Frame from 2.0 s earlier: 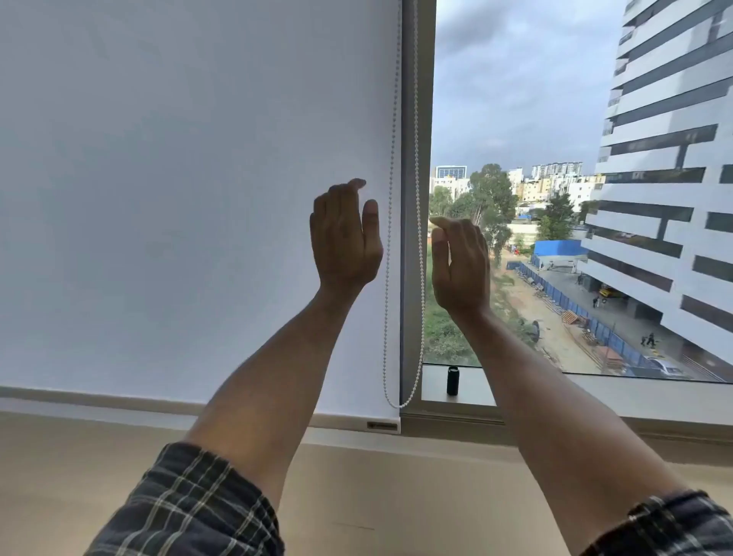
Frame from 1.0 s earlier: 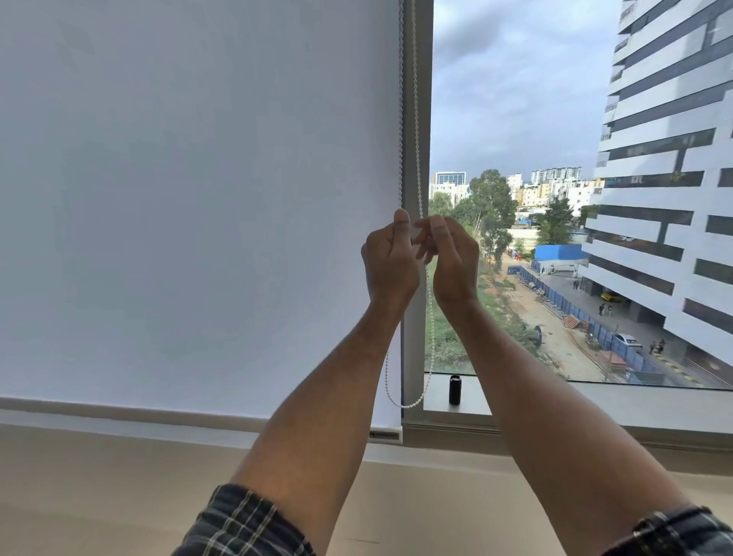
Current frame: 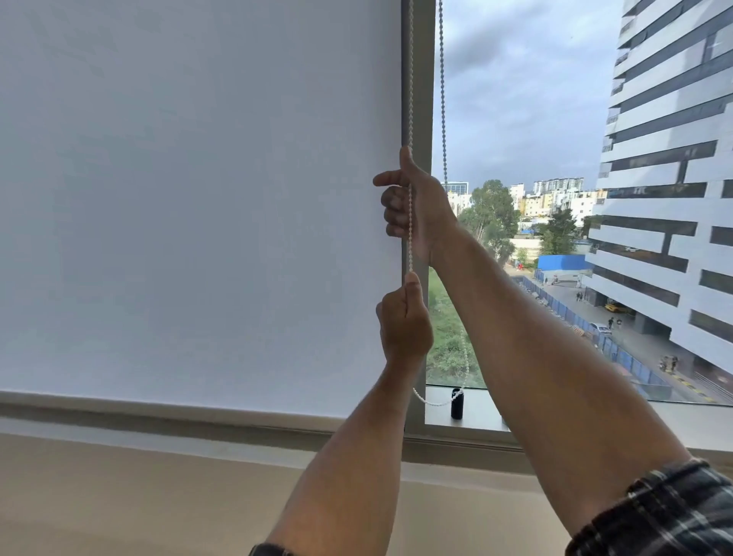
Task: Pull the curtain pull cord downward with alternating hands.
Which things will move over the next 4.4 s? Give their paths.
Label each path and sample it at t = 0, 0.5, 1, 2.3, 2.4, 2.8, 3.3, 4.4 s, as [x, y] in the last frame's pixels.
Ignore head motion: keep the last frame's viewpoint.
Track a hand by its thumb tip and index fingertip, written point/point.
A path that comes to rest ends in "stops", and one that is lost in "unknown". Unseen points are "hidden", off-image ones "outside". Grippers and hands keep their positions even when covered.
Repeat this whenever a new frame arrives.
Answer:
white beaded pull cord loop: [410, 218] [405, 214] [404, 216] [409, 181] [406, 177] [410, 179] [391, 186] [395, 195]
white roller blind: [199, 209] [199, 211] [199, 192] [200, 158] [196, 153] [188, 146] [184, 130] [202, 115]
left hand: [406, 277]/[412, 318] [401, 292]/[411, 328] [380, 255]/[394, 261] [410, 289]/[416, 322] [408, 286]/[416, 322] [378, 232]/[395, 253] [392, 188]/[418, 232] [401, 304]/[404, 330]
right hand: [401, 150]/[377, 187] [404, 196]/[405, 230] [396, 271]/[386, 284] [410, 172]/[404, 210] [407, 175]/[407, 213] [409, 181]/[405, 219] [384, 279]/[383, 299] [392, 203]/[381, 232]

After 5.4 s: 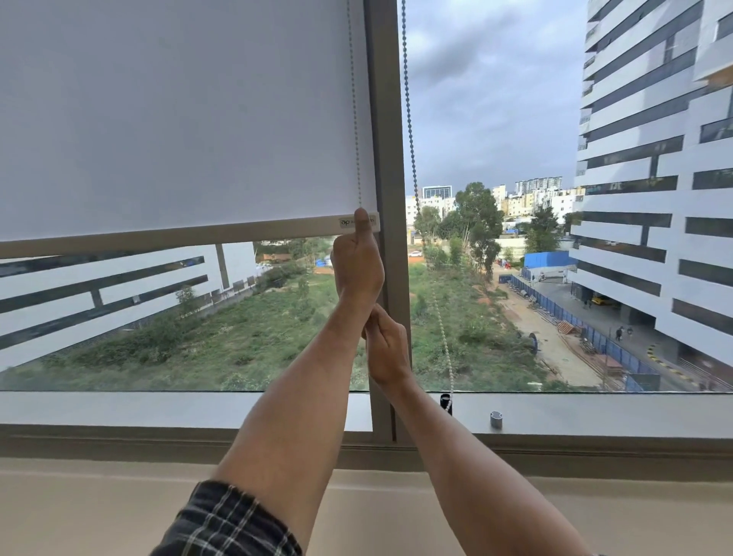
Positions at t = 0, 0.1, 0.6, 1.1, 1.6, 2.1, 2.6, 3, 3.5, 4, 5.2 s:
white beaded pull cord loop: [361, 206] [359, 208] [370, 221] [364, 216] [357, 211] [359, 205] [356, 207] [367, 216] [373, 214] [369, 208] [376, 217]
white roller blind: [186, 122] [182, 120] [169, 96] [164, 81] [169, 78] [178, 70] [157, 31] [151, 33] [133, 21] [103, 13] outside
left hand: [362, 211]/[374, 259] [359, 213]/[371, 262] [373, 298]/[380, 341] [355, 314]/[372, 353] [357, 214]/[377, 256] [362, 211]/[371, 257] [360, 295]/[366, 340] [378, 316]/[381, 351] [348, 264]/[371, 292] [367, 212]/[375, 259] [371, 320]/[378, 340]
right hand: [369, 308]/[351, 325] [384, 301]/[363, 315] [372, 202]/[343, 226] [362, 249]/[366, 283] [354, 302]/[355, 319] [357, 317]/[348, 325] [380, 244]/[361, 251] [366, 232]/[371, 269] [370, 277]/[356, 299] [362, 315]/[359, 329] [374, 234]/[376, 269]

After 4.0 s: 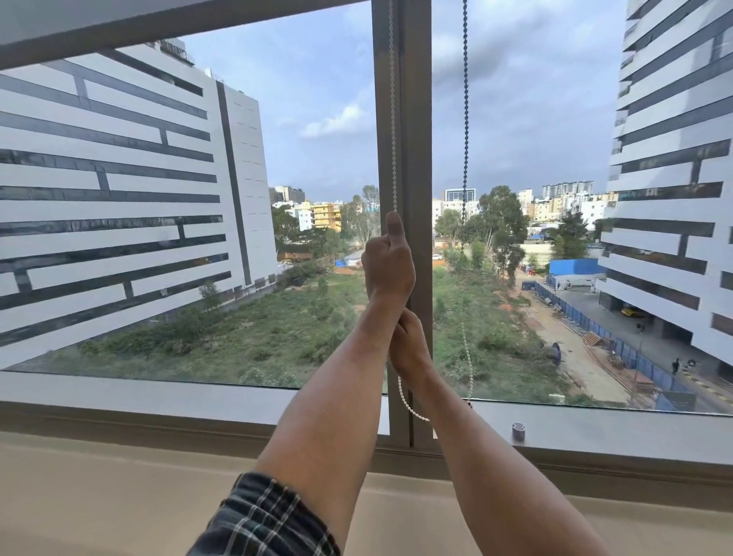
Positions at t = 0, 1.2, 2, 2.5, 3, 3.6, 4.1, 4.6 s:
white roller blind: [149, 18] outside hidden hidden hidden hidden hidden hidden
left hand: [393, 214]/[400, 262] [393, 323]/[399, 343] [392, 222]/[395, 270] [396, 290]/[401, 337] [395, 311]/[395, 348] [404, 212]/[410, 246] [387, 231]/[397, 280] [394, 300]/[400, 342]
right hand: [384, 317]/[381, 332] [399, 236]/[400, 272] [393, 304]/[381, 318] [396, 227]/[380, 239] [382, 217]/[391, 258] [372, 330]/[382, 344] [407, 300]/[393, 299] [394, 202]/[384, 242]

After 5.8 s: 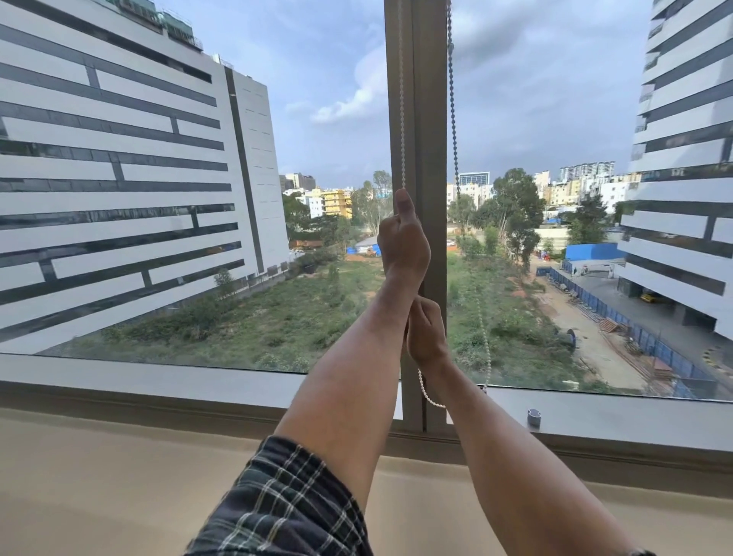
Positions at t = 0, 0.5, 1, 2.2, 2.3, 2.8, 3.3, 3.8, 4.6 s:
white beaded pull cord loop: [403, 190] [399, 212] [408, 196] [403, 209] [400, 210] [393, 191] [402, 215] [409, 200] [407, 193]
left hand: [400, 191]/[413, 239] [395, 248]/[408, 291] [414, 309]/[422, 342] [403, 231]/[424, 276] [400, 249]/[425, 290] [402, 278]/[415, 318] [377, 296]/[400, 325] [406, 202]/[419, 245] [420, 320]/[430, 351]
right hand: [405, 291]/[410, 323] [434, 180]/[413, 194] [406, 205]/[405, 238] [435, 265]/[415, 271] [441, 241]/[419, 245] [395, 184]/[395, 223] [398, 280]/[392, 307] [397, 312]/[397, 325] [398, 189]/[397, 225]

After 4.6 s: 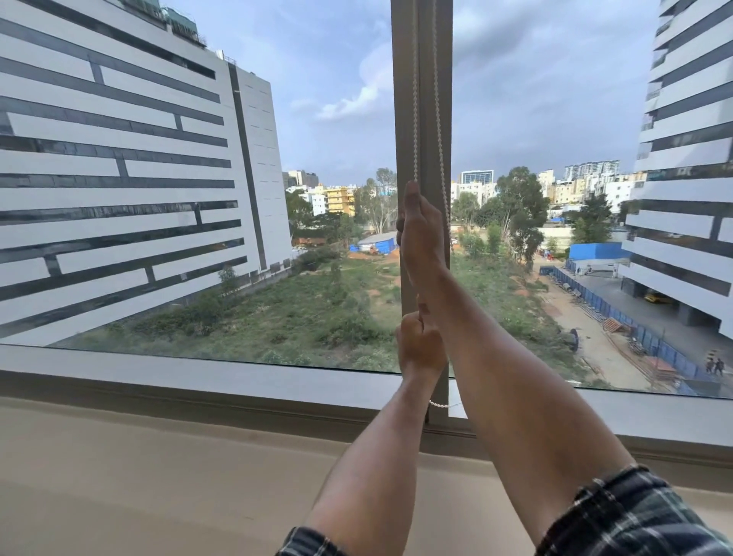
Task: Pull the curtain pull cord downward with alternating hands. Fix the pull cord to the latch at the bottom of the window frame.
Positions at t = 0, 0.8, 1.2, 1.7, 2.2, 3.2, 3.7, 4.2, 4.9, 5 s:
white beaded pull cord loop: [416, 189] [435, 199] [427, 183] [421, 193] [426, 199] [449, 274] [449, 274] [449, 274] [449, 274] [452, 295]
black latch piece: [488, 398] [488, 398] [488, 398] [488, 398] [488, 398] [489, 394] [489, 393] [488, 394] [450, 427] [442, 429]
small silver cylindrical fitting: [539, 415] [539, 415] [539, 415] [539, 415] [539, 415] [539, 415] [541, 412] [544, 404] [483, 399] [478, 402]
left hand: [426, 315]/[435, 345] [404, 199]/[432, 225] [418, 189]/[426, 236] [413, 217]/[441, 254] [417, 223]/[438, 271] [509, 386]/[515, 371] [501, 403]/[481, 379] [495, 404]/[486, 393] [464, 430]/[451, 427] [458, 435]/[444, 428]
right hand: [407, 185]/[405, 221] [419, 264]/[410, 290] [403, 314]/[409, 333] [439, 213]/[425, 216] [420, 190]/[410, 200] [524, 369]/[521, 369] [534, 409]/[544, 398] [529, 408]/[541, 412] [464, 398]/[465, 402] [454, 399]/[452, 398]

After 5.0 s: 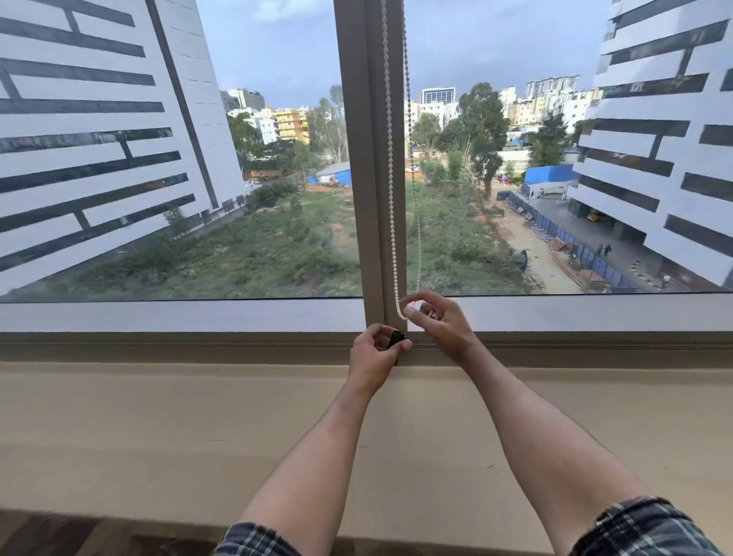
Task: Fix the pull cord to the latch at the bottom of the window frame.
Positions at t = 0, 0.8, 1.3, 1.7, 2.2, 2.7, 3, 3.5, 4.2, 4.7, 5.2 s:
white beaded pull cord loop: [392, 183] [382, 193] [362, 186] [353, 174] [318, 178] [299, 171] [303, 174] [312, 178] [286, 183] [305, 182] [345, 188]
black latch piece: [396, 339] [374, 339] [371, 337] [375, 328] [375, 324] [370, 316] [369, 317] [371, 318] [373, 315] [373, 319] [377, 323]
small silver cylindrical fitting: [429, 311] [406, 313] [404, 314] [400, 313] [400, 287] [375, 294] [371, 300] [379, 297] [378, 296] [378, 303] [380, 302]
left hand: [412, 343]/[399, 338] [385, 336]/[378, 328] [378, 321]/[377, 319] [368, 301]/[381, 318] [366, 301]/[382, 313] [359, 298]/[377, 309] [357, 297]/[380, 307] [372, 315]/[387, 312] [373, 318]/[386, 310] [376, 319]/[389, 315] [387, 322]/[387, 315]
right hand: [407, 311]/[405, 310] [384, 311]/[390, 314] [384, 312]/[389, 315] [384, 312]/[386, 317] [388, 289]/[387, 276] [367, 304]/[368, 294] [376, 313]/[370, 295] [380, 307]/[382, 296] [384, 303]/[382, 295] [383, 311]/[380, 304] [379, 312]/[388, 301]

